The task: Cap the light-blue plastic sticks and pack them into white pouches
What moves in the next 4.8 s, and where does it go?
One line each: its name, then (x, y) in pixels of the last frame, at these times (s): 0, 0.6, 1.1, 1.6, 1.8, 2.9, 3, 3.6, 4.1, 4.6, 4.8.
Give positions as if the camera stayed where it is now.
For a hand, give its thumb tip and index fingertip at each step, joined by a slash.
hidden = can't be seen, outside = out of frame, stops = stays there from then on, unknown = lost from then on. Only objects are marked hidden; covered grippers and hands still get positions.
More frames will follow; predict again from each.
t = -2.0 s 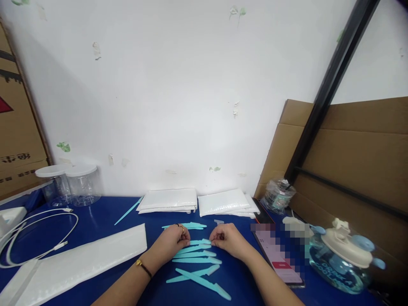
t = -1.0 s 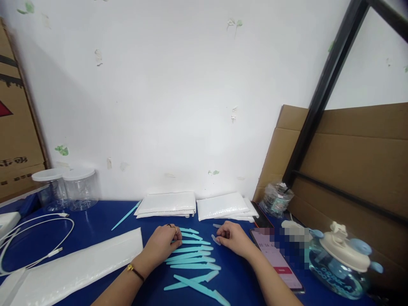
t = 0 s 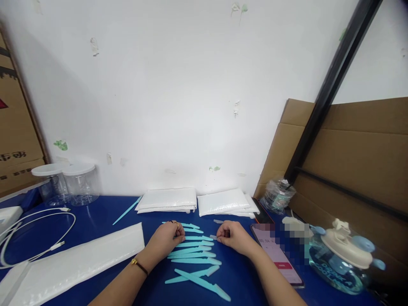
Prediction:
small clear cap: hidden (251, 240) (251, 240) hidden hidden hidden hidden (231, 237) (206, 227) (200, 228) (200, 229)
left hand: (183, 238)/(182, 239) (185, 238)/(183, 239) (186, 240)/(185, 242) (183, 231)/(185, 229) (182, 231)/(184, 230) (184, 226)/(186, 223) (179, 224)/(182, 218) (177, 226)/(179, 228) (180, 228)/(182, 228) stops
right hand: (219, 239)/(218, 239) (214, 242)/(214, 241) (215, 239)/(211, 241) (231, 222)/(229, 221) (228, 223)/(224, 220) (221, 227)/(217, 225) (237, 228)/(232, 224) (233, 238)/(229, 233) (211, 228)/(208, 228) (202, 229)/(203, 226) (201, 229)/(202, 225)

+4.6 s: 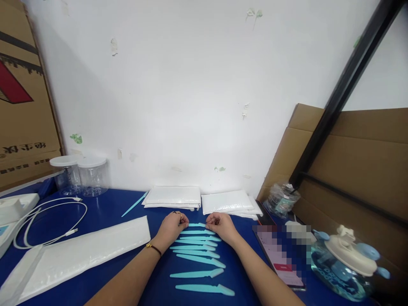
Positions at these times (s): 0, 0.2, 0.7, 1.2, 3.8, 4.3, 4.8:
white bubble pouch: (81, 254) (81, 254) (81, 254) (81, 254) (131, 218) (187, 222) (201, 228)
bunch of light-blue sticks: hidden hidden (207, 274) (208, 281) (276, 285) (270, 287) (239, 241)
left hand: (186, 224)/(187, 225) (188, 223)/(188, 224) (202, 304)/(207, 242) (202, 289)/(203, 278) (122, 197)/(126, 192) (180, 216)/(185, 208) (191, 230)/(200, 228)
right hand: (207, 227)/(208, 224) (205, 226)/(206, 223) outside/(208, 241) (216, 295)/(206, 280) (255, 269)/(247, 275) (239, 281)/(227, 295) (200, 243)/(202, 243)

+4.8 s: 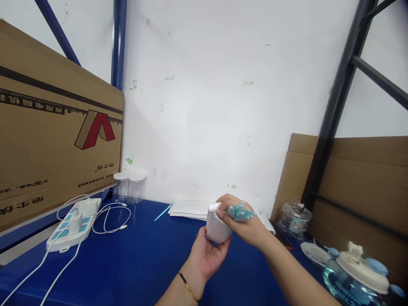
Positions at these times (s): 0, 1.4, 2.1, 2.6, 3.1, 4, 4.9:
white bubble pouch: (217, 224) (219, 247) (234, 247) (237, 202) (240, 213) stops
white bubble pouch: (190, 207) (190, 207) (190, 207) (190, 207) (195, 206) (215, 243) (214, 229)
left hand: (211, 224)/(217, 224) (224, 279)/(225, 246) (229, 268)/(231, 257) (201, 212)/(201, 204) (184, 217)/(184, 202) (196, 263)/(202, 225) (194, 224)/(204, 213)
right hand: (218, 211)/(219, 216) (234, 221)/(226, 192) (246, 209)/(242, 211) (259, 189)/(259, 194) (257, 206)/(258, 207) (226, 242)/(224, 232) (231, 247)/(227, 228)

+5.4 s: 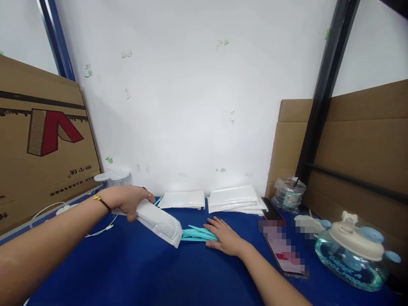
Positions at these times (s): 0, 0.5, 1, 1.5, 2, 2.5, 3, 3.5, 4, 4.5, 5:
white bubble pouch: (159, 223) (136, 226) (123, 230) stops
bunch of light-blue sticks: (199, 235) (193, 241) (201, 246) (202, 248) hidden hidden hidden hidden hidden hidden hidden
light-blue plastic stick: hidden hidden (196, 230) (196, 230) (203, 225) (193, 218) (196, 217) stops
light-blue plastic stick: hidden hidden hidden hidden hidden (192, 238) (199, 229) (200, 221) hidden hidden hidden
light-blue plastic stick: hidden hidden hidden hidden hidden (205, 239) (205, 239) (202, 239) (197, 223) (200, 224) hidden
light-blue plastic stick: hidden hidden hidden hidden hidden hidden hidden hidden (202, 242) (203, 237) (198, 222)
small clear cap: hidden hidden hidden hidden (212, 225) (220, 220) (219, 220) (217, 220) (217, 220) (217, 220) hidden
left hand: (130, 217)/(153, 203) (103, 239)/(126, 215) (191, 290)/(203, 251) (176, 216)/(179, 209) (202, 222)/(200, 228) (194, 221)/(192, 218) (196, 226)/(195, 229) (200, 231)/(198, 228) (191, 222)/(190, 223) (197, 235)/(194, 236) (191, 221)/(189, 223)
right hand: (207, 245)/(203, 225) (210, 261)/(201, 233) (214, 233)/(208, 232) (214, 236)/(213, 232) (215, 227)/(214, 226) (221, 223)/(220, 223) (209, 229)/(212, 232) (218, 242)/(219, 237) (222, 227)/(223, 227) (216, 240)/(218, 240) (222, 223)/(223, 225)

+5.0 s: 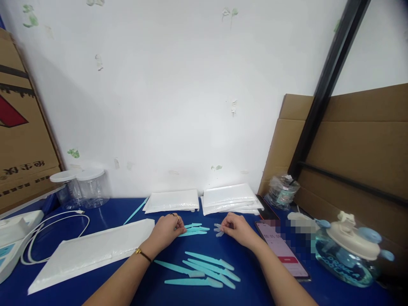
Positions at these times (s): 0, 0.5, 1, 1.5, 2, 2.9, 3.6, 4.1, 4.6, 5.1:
light-blue plastic stick: (210, 259) (207, 256) (196, 230) (198, 231) hidden hidden hidden hidden hidden hidden
light-blue plastic stick: hidden (215, 268) (215, 268) (209, 259) (199, 231) (198, 232) hidden hidden hidden hidden
light-blue plastic stick: hidden hidden (209, 273) (209, 273) (209, 273) (199, 238) (198, 237) hidden hidden hidden
light-blue plastic stick: (180, 269) (180, 269) (180, 269) (180, 269) (180, 269) (180, 269) (192, 255) (194, 241) (201, 242) hidden
light-blue plastic stick: (193, 282) (193, 282) (193, 282) (193, 282) (193, 282) (193, 282) (193, 282) (193, 282) (202, 256) (196, 227)
small clear cap: hidden (225, 261) (220, 227) hidden hidden hidden hidden hidden hidden hidden
small clear cap: hidden hidden hidden hidden (216, 284) (216, 284) (216, 284) (216, 284) (214, 255) (220, 221)
left hand: (185, 229)/(183, 231) (196, 255)/(194, 254) (183, 232)/(181, 233) (197, 255)/(196, 257) (184, 231)/(183, 235) (190, 234)/(189, 239) (189, 258)/(187, 258) (192, 247)/(190, 236) (202, 259)/(199, 260) (195, 225)/(196, 237)
right hand: (221, 228)/(222, 231) (223, 232)/(225, 236) (223, 230)/(225, 233) (223, 234)/(224, 236) (224, 229)/(225, 232) (219, 236)/(220, 241) (208, 253)/(208, 252) (224, 225)/(223, 223) (214, 261)/(213, 261) (224, 220)/(222, 223)

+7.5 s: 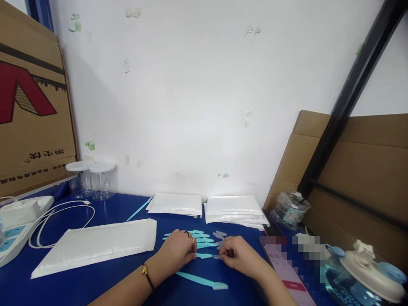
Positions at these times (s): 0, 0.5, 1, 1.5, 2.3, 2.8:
light-blue plastic stick: (198, 255) (198, 255) (202, 259) (199, 263) stops
small clear cap: hidden hidden hidden hidden (226, 241) (227, 226)
left hand: (194, 257)/(195, 256) (196, 255)/(195, 255) (198, 260)/(198, 261) (199, 259)/(200, 253) (191, 239)/(190, 243) (193, 234)/(190, 240)
right hand: (226, 258)/(223, 262) (226, 259)/(222, 261) (216, 262)/(213, 263) (227, 244)/(224, 246) (233, 243)/(231, 245) (229, 231)/(227, 230)

